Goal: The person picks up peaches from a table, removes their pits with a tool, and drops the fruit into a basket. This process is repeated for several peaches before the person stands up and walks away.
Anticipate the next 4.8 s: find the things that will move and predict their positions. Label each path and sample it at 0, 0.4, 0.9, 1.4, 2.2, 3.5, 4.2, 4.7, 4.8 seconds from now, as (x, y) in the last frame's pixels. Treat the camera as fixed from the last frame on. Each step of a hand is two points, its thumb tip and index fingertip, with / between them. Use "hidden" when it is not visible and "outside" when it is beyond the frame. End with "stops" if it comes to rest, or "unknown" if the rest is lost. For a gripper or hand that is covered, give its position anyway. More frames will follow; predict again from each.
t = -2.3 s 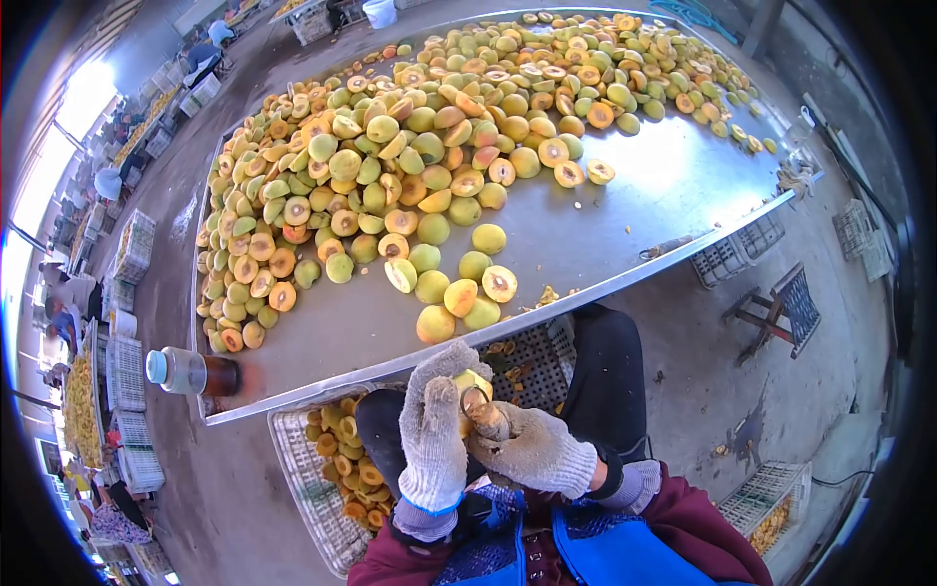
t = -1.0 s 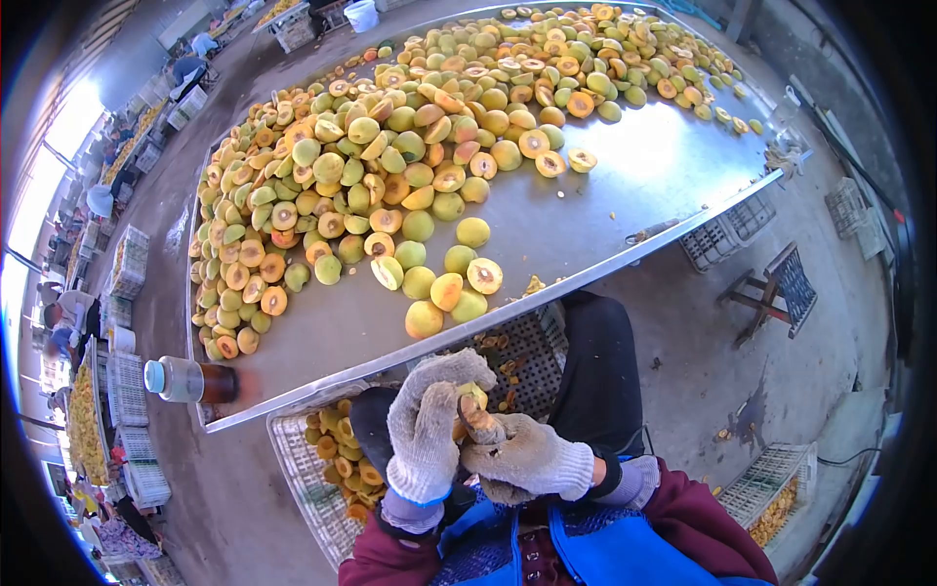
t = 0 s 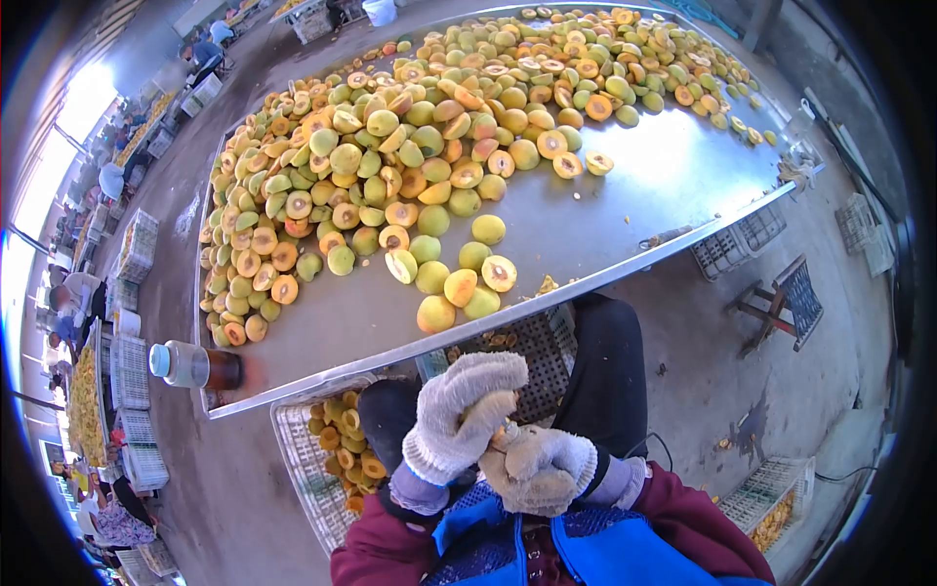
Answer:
metal pitting tool: (501, 434) (500, 412) (486, 393) (490, 398) (492, 410) (515, 434) (502, 438) (498, 386) (504, 382)
yellow-green peach half: (505, 401) (417, 401) hidden hidden hidden hidden hidden hidden hidden
yellow-orange peach half: (436, 314) (436, 314) (437, 306) (472, 351) (481, 389) (518, 412) (465, 400) hidden hidden
left hand: (502, 393)/(517, 375) (380, 370)/(408, 364) (451, 317)/(421, 293) (482, 358)/(465, 314) (450, 376)/(470, 351) (503, 412)/(519, 378) (412, 368)/(459, 364) (464, 307)/(435, 275) (473, 298)/(449, 259)
right hand: (519, 466)/(509, 485) (507, 465)/(505, 470) (482, 430)/(490, 428) (478, 420)/(500, 409) (477, 444)/(491, 425) (516, 473)/(505, 478) (516, 483)/(507, 487) (497, 425)/(501, 428) (501, 422)/(503, 423)

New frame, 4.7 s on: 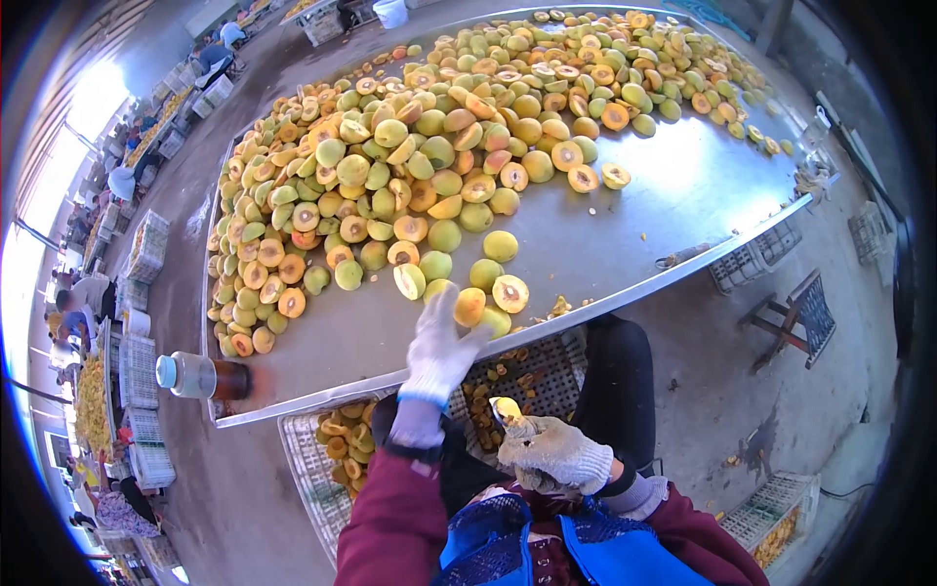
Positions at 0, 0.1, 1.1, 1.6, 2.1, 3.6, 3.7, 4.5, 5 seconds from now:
metal pitting tool: (505, 416) (512, 412) (513, 432) (529, 436) (530, 462) (603, 340) (603, 339) (527, 417) (533, 456)
orange blushed peach half: (468, 306) (477, 304) (512, 415) (526, 407) (551, 442) hidden hidden hidden hidden
orange peach half: hidden hidden hidden hidden hidden hidden hidden (505, 386) (540, 441)
left hand: (474, 330)/(444, 296) (483, 320)/(459, 278) (489, 384)/(523, 376) (519, 405)/(518, 374) (517, 423)/(553, 406) (522, 211)/(506, 182) (527, 214)/(511, 185) (467, 359)/(506, 341) (512, 431)/(536, 398)
right hand: (503, 456)/(507, 458) (507, 453)/(510, 453) (504, 458)/(517, 440) (512, 471)/(516, 474) (539, 505)/(525, 507) (611, 364)/(594, 376) (612, 366)/(596, 378) (516, 448)/(525, 431) (513, 493)/(512, 484)

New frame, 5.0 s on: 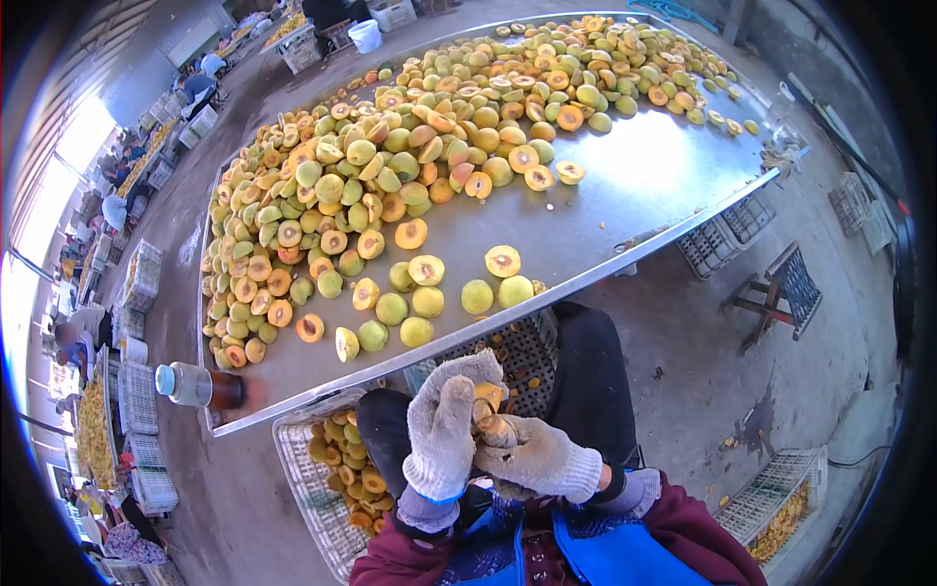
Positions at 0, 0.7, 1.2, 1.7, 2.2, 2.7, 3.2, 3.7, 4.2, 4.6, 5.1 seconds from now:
metal pitting tool: (490, 423) (513, 390) (506, 387) (478, 423) (478, 428) (497, 435) (505, 429) (505, 442) (505, 455) (485, 453) (474, 441)
orange peach half: (485, 398) (470, 408) (468, 407) (439, 412) (451, 416) (468, 416) (494, 404) (487, 420) (479, 437) (470, 442) (468, 415)
left hand: (452, 384)/(481, 362) (480, 407)/(464, 381) (478, 402)/(462, 382) (398, 404)/(424, 360) (427, 435)/(430, 383) (482, 406)/(485, 382) (497, 403)/(494, 371) (508, 412)/(521, 383) (507, 418)/(518, 395) (431, 423)/(487, 407) (454, 399)/(478, 384)
right hand: (473, 459)/(474, 454) (490, 412)/(504, 385) (484, 418)/(487, 399) (462, 452)/(484, 430) (459, 458)/(472, 439) (474, 465)/(475, 469) (490, 467)/(496, 473) (502, 477)/(496, 479) (519, 481)/(500, 497) (491, 491)/(485, 507) (476, 478)/(473, 493)

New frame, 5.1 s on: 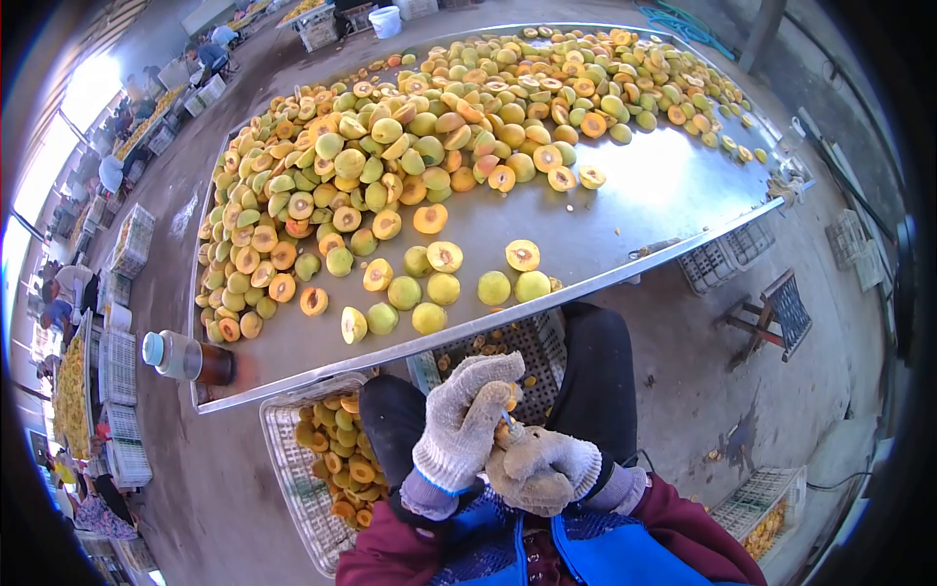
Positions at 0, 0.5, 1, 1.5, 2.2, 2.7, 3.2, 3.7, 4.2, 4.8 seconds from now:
metal pitting tool: (508, 429) (486, 441) (481, 403) (486, 391) (491, 378) (488, 405) (485, 425) (493, 429) (514, 439) (505, 456)
orange peach half: (507, 401) (463, 393) hidden hidden hidden hidden hidden hidden hidden hidden
pale green peach half: (353, 325) (353, 325) (353, 325) (345, 327) (461, 384) (463, 382) (452, 399) (468, 408) (485, 405) (444, 404)
left hand: (497, 384)/(516, 371) (435, 357)/(482, 363) (358, 414)/(343, 394) (379, 324)/(359, 296) (461, 413)/(459, 343) (447, 399)/(458, 353) (412, 391)/(452, 367) (456, 421)/(457, 367) (507, 397)/(506, 367) (400, 371)/(442, 358)
right hand: (511, 467)/(502, 483) (503, 478)/(490, 485) (476, 438)/(486, 445) (478, 418)/(475, 412) (468, 402)/(465, 390) (467, 442)/(465, 419) (470, 453)/(483, 426) (474, 465)/(480, 445) (499, 478)/(504, 485) (524, 498)/(506, 500)

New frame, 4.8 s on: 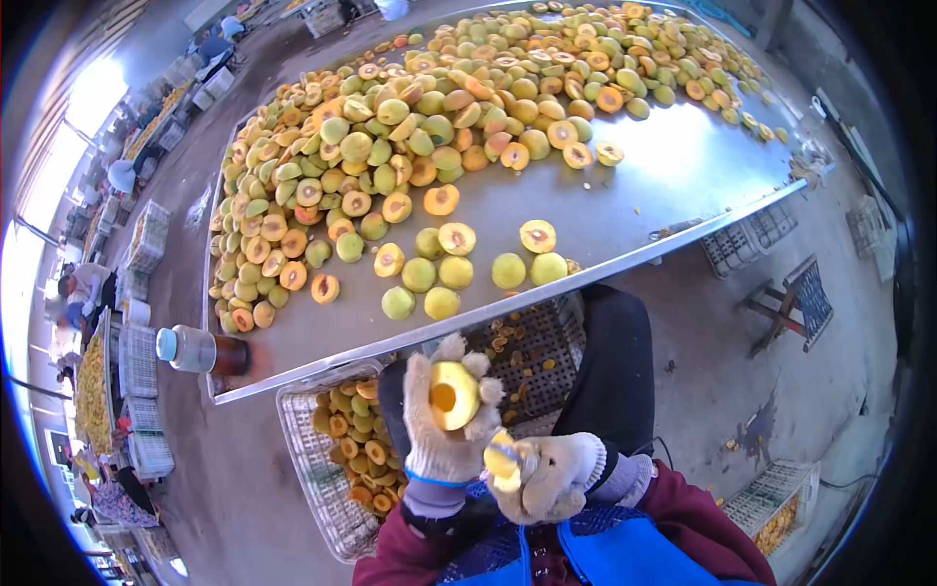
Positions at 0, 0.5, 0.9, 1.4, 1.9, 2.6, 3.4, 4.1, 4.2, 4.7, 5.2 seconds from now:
metal pitting tool: (511, 456) (502, 386) (490, 385) (503, 403) (509, 412) (552, 373) (497, 423) (501, 420) (500, 422) (515, 423) (521, 436)
green peach half: (398, 303) (401, 298) (455, 355) (490, 385) (499, 396) (496, 394) (486, 405) stops
left hand: (404, 364)/(448, 351) (412, 305)/(389, 286) (423, 323)/(461, 316) (466, 381)/(482, 344) (468, 403)/(492, 358) (489, 387)/(474, 340) (459, 406)/(474, 369) (443, 381)/(489, 358) (448, 382)/(496, 363) (499, 403)/(512, 369) (518, 388)/(517, 365)
right hand: (528, 502)/(511, 501) (495, 413)/(497, 408) (479, 410)/(487, 405) (488, 428)/(495, 417) (493, 443)/(495, 431) (521, 405)/(517, 403) (483, 457)/(484, 444) (489, 447)/(502, 426) (490, 449)/(502, 428) (497, 451)/(500, 437) (501, 471)/(506, 477)

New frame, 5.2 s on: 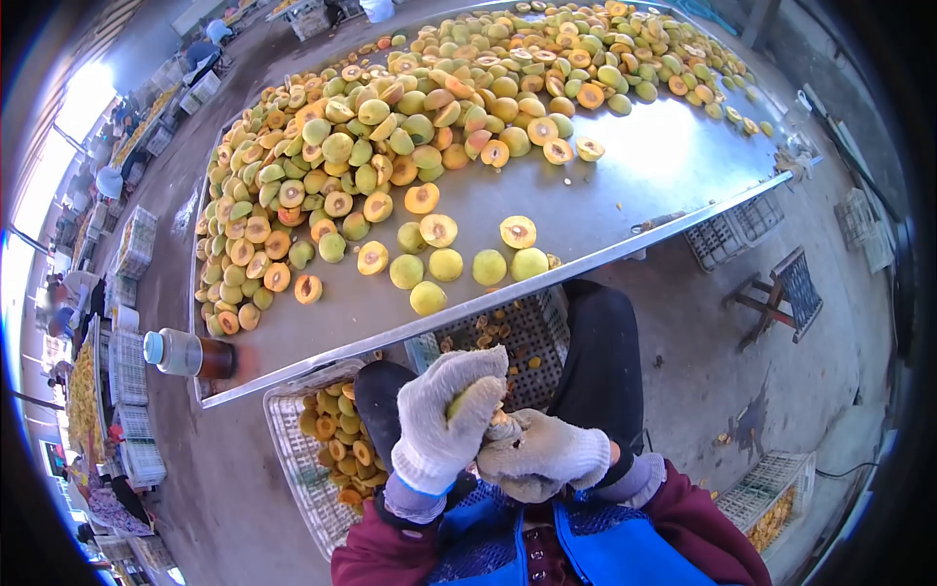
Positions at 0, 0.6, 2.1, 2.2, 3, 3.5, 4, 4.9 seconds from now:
metal pitting tool: (501, 429) hidden (485, 413) (466, 420) hidden hidden hidden hidden
green peach half: (468, 403) (498, 423) (320, 411) hidden hidden hidden hidden hidden
left hand: (495, 380)/(494, 357) (532, 392)/(530, 368) (326, 404)/(316, 393) (378, 416)/(359, 383) (426, 388)/(422, 355) outside outside outside
right hand: (481, 465)/(487, 472) (513, 472)/(510, 483) (478, 458)/(488, 461) (477, 472)/(466, 463) (397, 476)/(394, 460) (349, 502)/(346, 487) (326, 562)/(318, 547) unknown

